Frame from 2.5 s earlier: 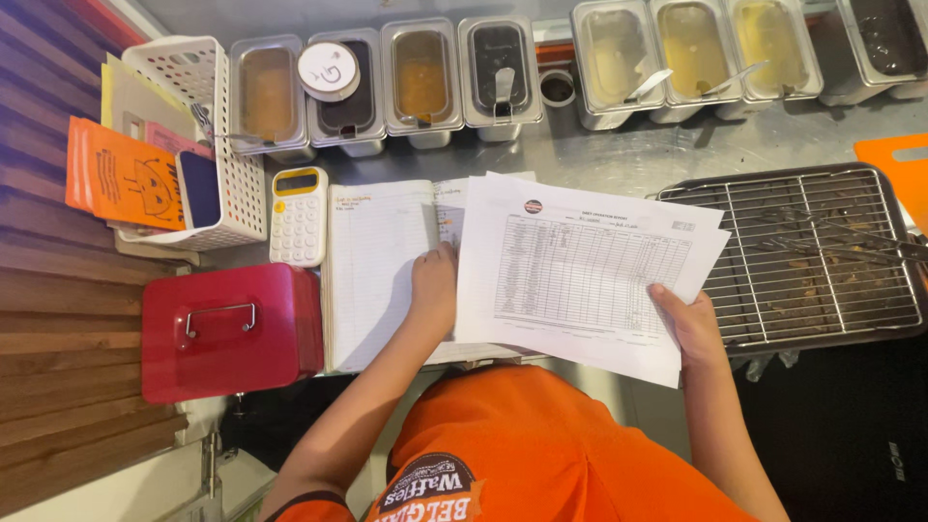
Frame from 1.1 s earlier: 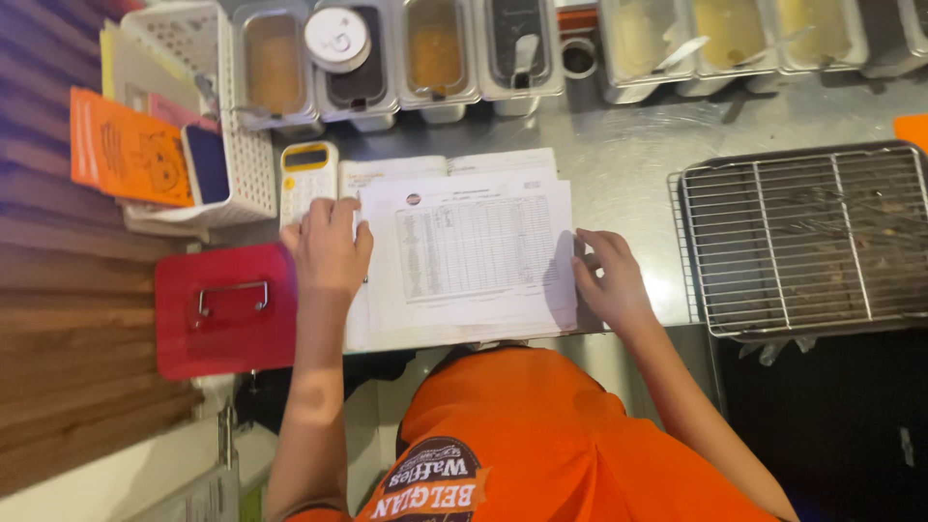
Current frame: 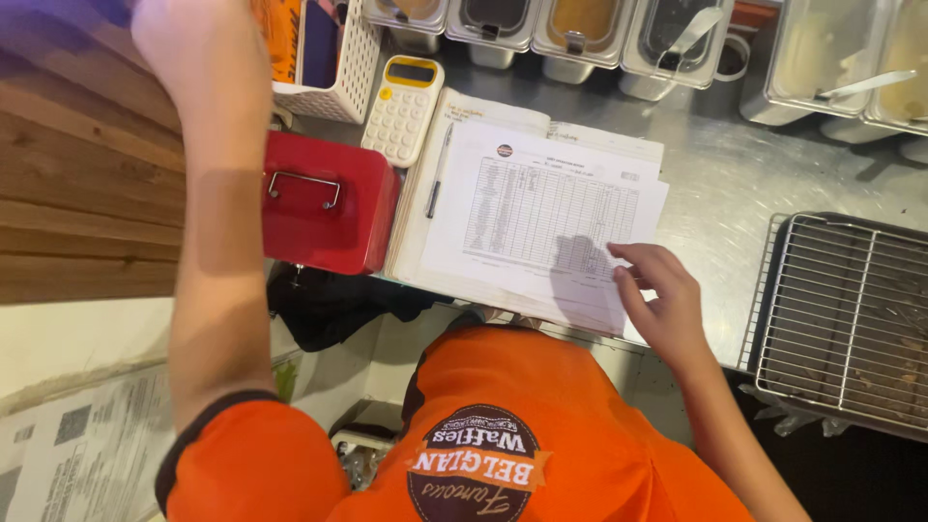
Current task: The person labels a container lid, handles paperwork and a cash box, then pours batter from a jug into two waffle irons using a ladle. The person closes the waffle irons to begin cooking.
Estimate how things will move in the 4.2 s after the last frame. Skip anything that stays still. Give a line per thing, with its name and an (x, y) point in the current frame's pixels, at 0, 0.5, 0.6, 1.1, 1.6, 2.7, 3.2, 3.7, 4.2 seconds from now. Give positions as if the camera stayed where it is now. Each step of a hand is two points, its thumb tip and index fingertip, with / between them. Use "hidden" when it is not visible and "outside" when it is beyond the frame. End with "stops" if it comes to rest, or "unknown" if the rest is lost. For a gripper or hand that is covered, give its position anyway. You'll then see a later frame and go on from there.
orange paper waffle bags: (281, 36) (621, 224) (620, 239) (660, 267) (647, 253) (603, 250) stops
orange paper waffle bag: hidden (262, 31) (265, 32) (275, 36) (337, 39) hidden hidden hidden hidden
pen: (438, 174) (438, 174) (438, 174) (438, 174) (438, 174) (476, 162) (566, 163) (588, 131) (593, 138)
left hand: outside (371, 78)/(374, 77) (286, 7)/(272, 2) outside (319, 93)/(299, 37) (478, 160)/(493, 137) (614, 162)/(620, 158) (613, 161)/(600, 167) (616, 164)/(606, 167)
right hand: (616, 271)/(608, 247) (614, 241)/(628, 212) (615, 254)/(628, 229) (657, 279)/(667, 263) (657, 261)/(678, 235) (631, 252)/(656, 223) (630, 249)/(627, 229) stops

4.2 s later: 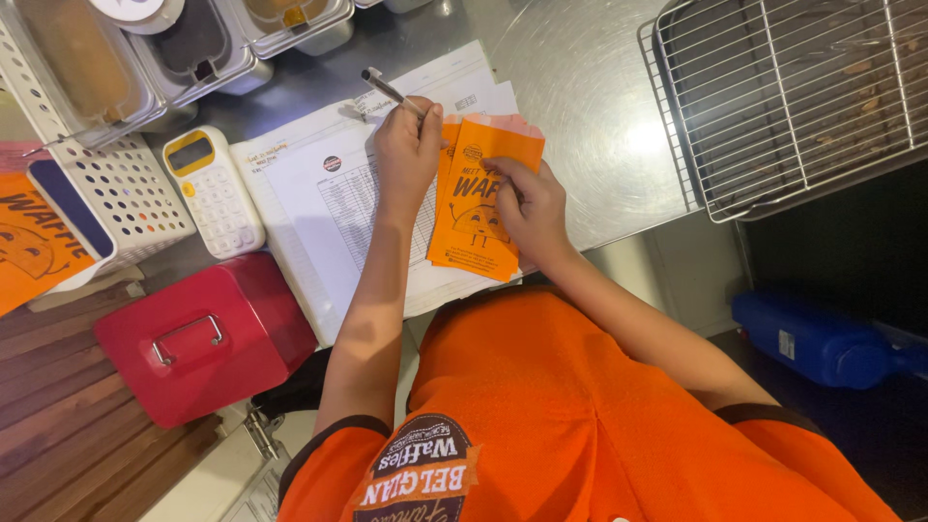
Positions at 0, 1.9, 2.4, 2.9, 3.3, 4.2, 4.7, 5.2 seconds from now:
pen: (397, 97) (303, 242) stops
red cash box: (200, 339) (200, 339) (189, 369) (124, 418) (45, 477) stops
black coin tray: hidden hidden hidden (272, 282) (272, 282) (346, 299) (389, 306) (370, 328)
folded purple banknotes: hidden hidden hidden (269, 338) (154, 436) outside (151, 358) (127, 405)
left hand: (437, 108)/(433, 116) (288, 263)/(282, 218) (261, 388)/(264, 354) unknown

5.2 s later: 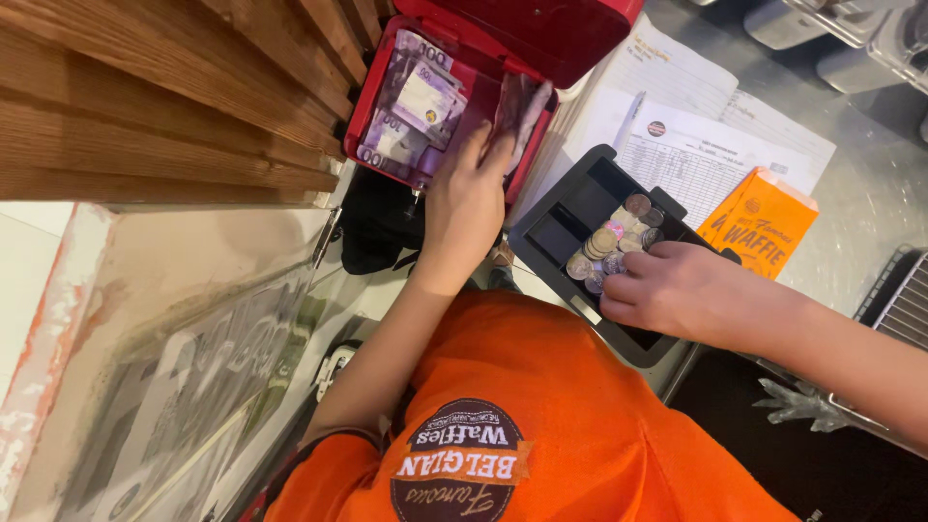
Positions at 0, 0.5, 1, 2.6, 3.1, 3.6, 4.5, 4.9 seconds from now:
pen: (628, 123) (628, 123) (628, 123) (628, 123) (628, 123) (628, 123) (743, 179) (880, 238)
red cash box: (461, 94) (461, 94) (461, 94) (459, 97) (438, 119) (428, 108) stops
black coin tray: (616, 249) (608, 250) (571, 213) (469, 157) hidden hidden hidden hidden
red banknote: hidden (483, 99) (429, 62) hidden hidden hidden hidden hidden
left hand: (495, 166)/(503, 135) (481, 134)/(480, 126) (399, 102)/(413, 69) (597, 109)/(605, 60) (521, 202)/(510, 174) (616, 187)/(624, 158) (776, 181)/(792, 149) outside/(925, 210)
right hand: (645, 309)/(625, 301) (643, 309)/(623, 302) (611, 272)/(597, 265) unknown

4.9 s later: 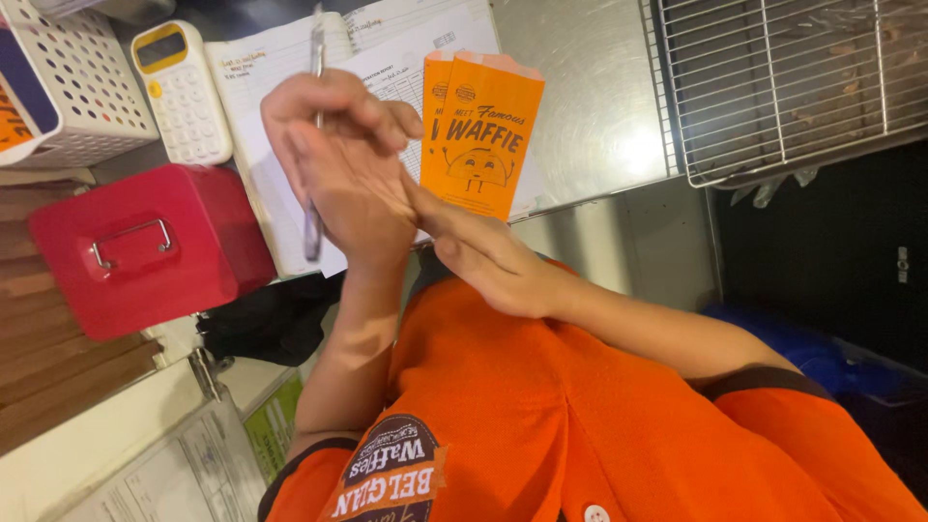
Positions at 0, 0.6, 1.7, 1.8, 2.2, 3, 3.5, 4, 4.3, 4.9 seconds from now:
pen: (315, 138) (378, 69) (396, 50) (396, 42) (400, 47) (376, 26) (426, 23) (421, 24) (424, 22) (434, 20)
left hand: (305, 127)/(319, 82) (433, 45)/(430, 46) (440, 50)/(441, 63) (439, 49)/(440, 62) (442, 49)/(444, 63) (424, 39)/(428, 51) (458, 44)/(456, 58) stops
right hand: (445, 246)/(413, 195) (488, 197)/(480, 131) (478, 187)/(473, 123) stops

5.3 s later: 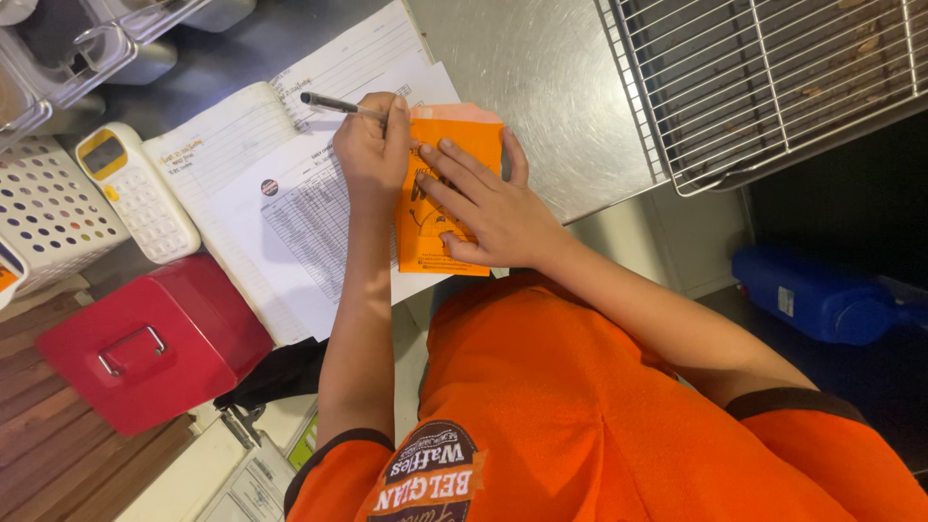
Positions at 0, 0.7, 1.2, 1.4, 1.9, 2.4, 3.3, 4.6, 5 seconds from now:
orange paper waffle bags: (450, 190) (446, 197) (446, 198) (445, 197) (442, 199) (442, 200) (641, 120) hidden hidden
pen: (351, 109) (339, 151) (339, 151) (339, 151) (339, 151) (339, 151) hidden hidden hidden
left hand: (397, 103)/(401, 112) (360, 181)/(332, 168) (414, 184)/(377, 160) (413, 180)/(379, 159) (409, 170)/(379, 133) (413, 146)/(392, 128) (695, 68)/(734, 22) outside outside
right hand: (445, 238)/(426, 180) (449, 245)/(429, 180) (451, 245)/(432, 179) (453, 244)/(429, 178) (452, 247)/(425, 180) (451, 244)/(423, 184) (681, 384)/(722, 373) outside outside

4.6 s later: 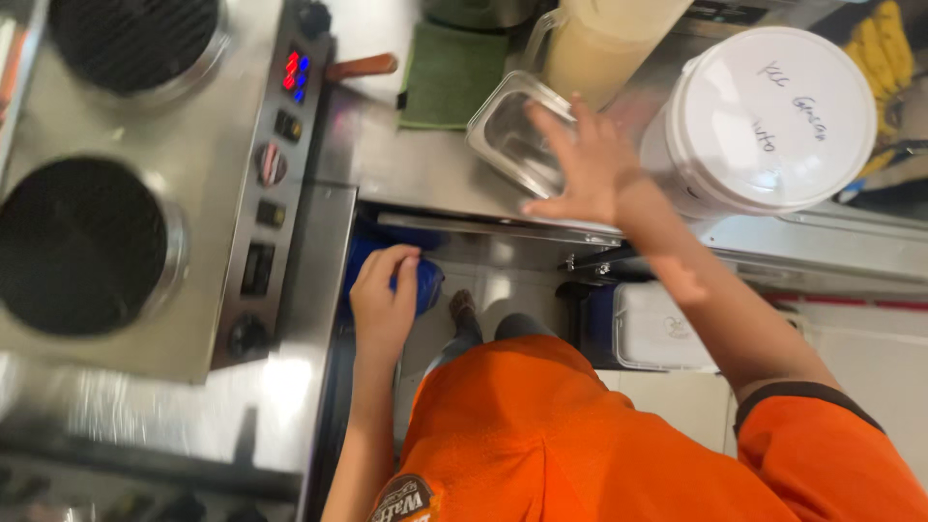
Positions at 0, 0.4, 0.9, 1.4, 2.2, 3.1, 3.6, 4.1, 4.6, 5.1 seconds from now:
lidded steel container: (525, 133) (549, 170) outside outside (609, 44) (623, 55) stops
plastic batter jug: (602, 43) (602, 43) (602, 43) (533, 90) (480, 172) (487, 139) (475, 152) (480, 159) (472, 204) (371, 242)
clear round jug lid: hidden outside outside (565, 40) (499, 129) (504, 106) outside hidden hidden hidden
white plastic ladle: hidden hidden outside outside (518, 38) (529, 16) (509, 85) (512, 75) (490, 158) (346, 224)
left hand: (408, 257)/(410, 249) (453, 194)/(456, 190) (547, 89)/(519, 38) (527, 142)/(516, 135) (477, 203)/(461, 185) (476, 190)/(464, 174) (470, 195)/(456, 174) (479, 203)/(465, 184) (482, 273)/(461, 296) (370, 332)/(344, 373)
right hand: (534, 203)/(539, 100) (573, 241)/(566, 132) (902, 73)/outside (838, 10)/outside (667, 73)/(596, 29) outside outside outside (576, 8)/(512, 30) (416, 147)/(365, 168)

